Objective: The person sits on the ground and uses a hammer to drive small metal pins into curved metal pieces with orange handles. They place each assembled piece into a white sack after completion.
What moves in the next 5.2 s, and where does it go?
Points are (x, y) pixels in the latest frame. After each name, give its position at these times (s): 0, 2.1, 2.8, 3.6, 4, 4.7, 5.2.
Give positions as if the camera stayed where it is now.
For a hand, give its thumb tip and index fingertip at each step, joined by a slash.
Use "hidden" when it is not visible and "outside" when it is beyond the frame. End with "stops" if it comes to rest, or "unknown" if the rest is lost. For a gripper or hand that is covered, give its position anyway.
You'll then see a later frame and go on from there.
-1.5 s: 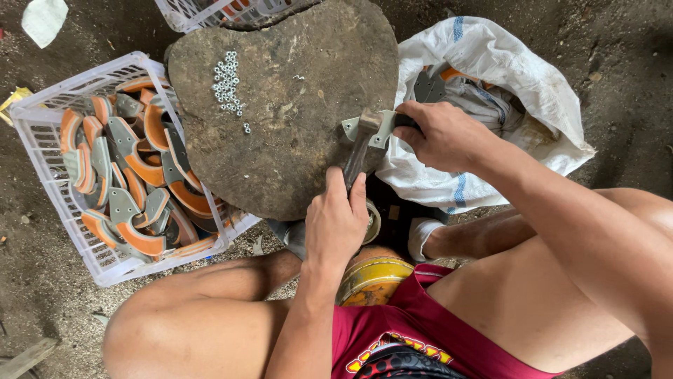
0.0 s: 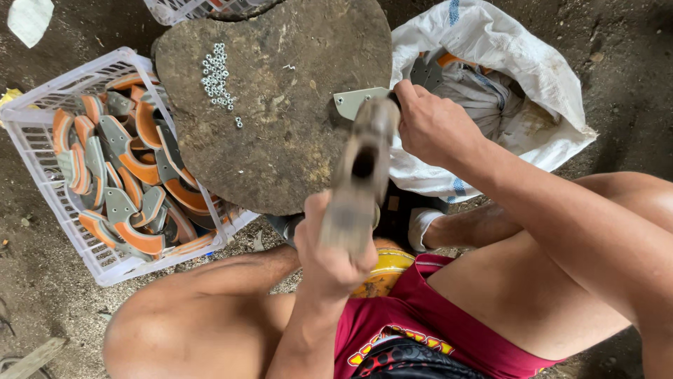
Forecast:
metal hammer: (360, 174) (319, 160) (318, 159) (319, 156) (318, 155) (336, 150) (333, 148)
curved grey metal piece with orange handle: (435, 65) (435, 65) (435, 65) (479, 93) (378, 112) (375, 125) (375, 125)
left hand: (363, 221)/(364, 212) (329, 186)/(321, 196) (331, 182)/(327, 195) (329, 179)/(326, 188) (330, 182)/(325, 193) (340, 178)/(327, 188) (336, 178)/(327, 188)
right hand: (394, 117)/(407, 100) outside (487, 97)/(483, 91) (479, 92)/(471, 90) (392, 117)/(404, 94) (335, 82)/(337, 68) (237, 75)/(230, 72)

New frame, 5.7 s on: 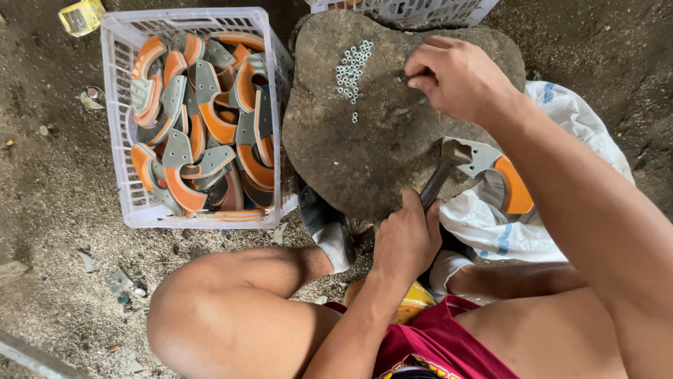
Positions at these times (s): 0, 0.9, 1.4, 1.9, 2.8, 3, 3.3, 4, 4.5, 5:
metal hammer: (441, 174) (439, 173) (437, 173) (437, 173) (458, 157) (491, 174) (451, 165) (444, 177) stops
curved grey metal piece with orange handle: (496, 164) (496, 164) (496, 164) (496, 164) (496, 157) (493, 156) (493, 159) (483, 155) stops
small silver nut: (403, 77) hidden hidden (481, 152) (473, 147) (470, 147) (471, 149) hidden hidden hidden
left hand: (437, 203)/(415, 209) (440, 203)/(417, 207) (439, 204)/(416, 207) (437, 204)/(415, 208) (461, 192)/(441, 195) (496, 234)/(482, 217) (453, 195)/(430, 198) (442, 205)/(417, 209) (439, 203)/(419, 208) (440, 204)/(413, 198)
right hand: (412, 84)/(410, 71) (487, 165)/(479, 147) (486, 160)/(484, 148) (503, 158)/(510, 136) (505, 159)/(508, 166) (502, 160)/(507, 166) (505, 160)/(509, 166) (386, 52)/(374, 44) (397, 74)/(389, 73) (484, 172)/(479, 161)

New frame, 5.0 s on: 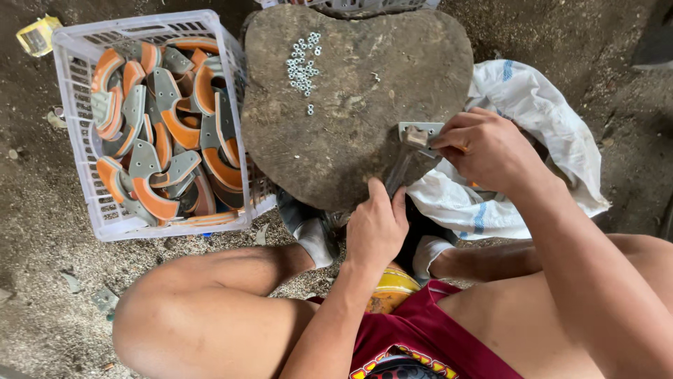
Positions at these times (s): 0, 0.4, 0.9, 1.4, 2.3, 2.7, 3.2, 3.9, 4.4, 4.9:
metal hammer: (403, 161) (402, 159) (400, 160) (399, 160) (431, 172) (437, 189) (402, 171) (408, 169) stops
left hand: (403, 190)/(378, 188) (403, 188)/(382, 194) (402, 189)/(381, 194) (401, 190)/(381, 195) (427, 197)/(405, 194) (437, 229)/(421, 211) (405, 199)/(385, 200) (402, 198)/(384, 206) stops
right hand: (441, 155)/(435, 145) (443, 153)/(433, 144) (439, 153)/(432, 144) (442, 150)/(438, 135) (454, 145)/(463, 147) (454, 144)/(462, 146) (454, 149)/(462, 152) (327, 54)/(320, 56) (413, 128)/(405, 118) (408, 129)/(404, 120)

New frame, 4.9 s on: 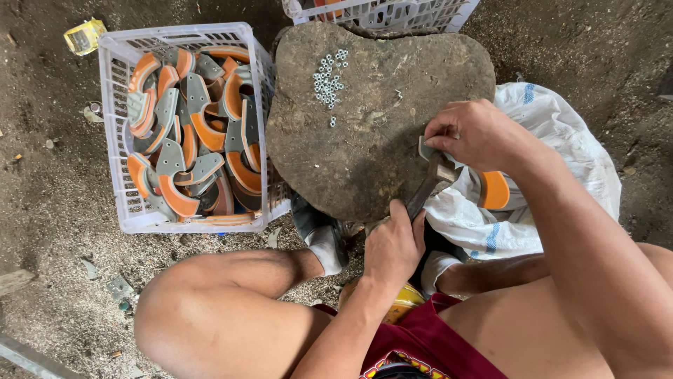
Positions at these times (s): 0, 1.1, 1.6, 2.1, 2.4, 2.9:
metal hammer: (428, 187) (428, 170) (428, 157) (425, 168) (401, 171) (387, 172)
curved grey metal piece with orange handle: (473, 165) (461, 158) (459, 158) (457, 163) (457, 160) (452, 7)
left hand: (422, 213)/(402, 217) (429, 221)/(418, 213) (428, 211)/(410, 201) (422, 202)/(407, 197) (406, 200)/(389, 207) (391, 201)/(379, 203)
right hand: (432, 145)/(429, 136) (460, 163)/(469, 168) (460, 163)/(469, 169) (457, 166)/(466, 172) (459, 172)/(468, 178) (490, 5)/(476, 4)

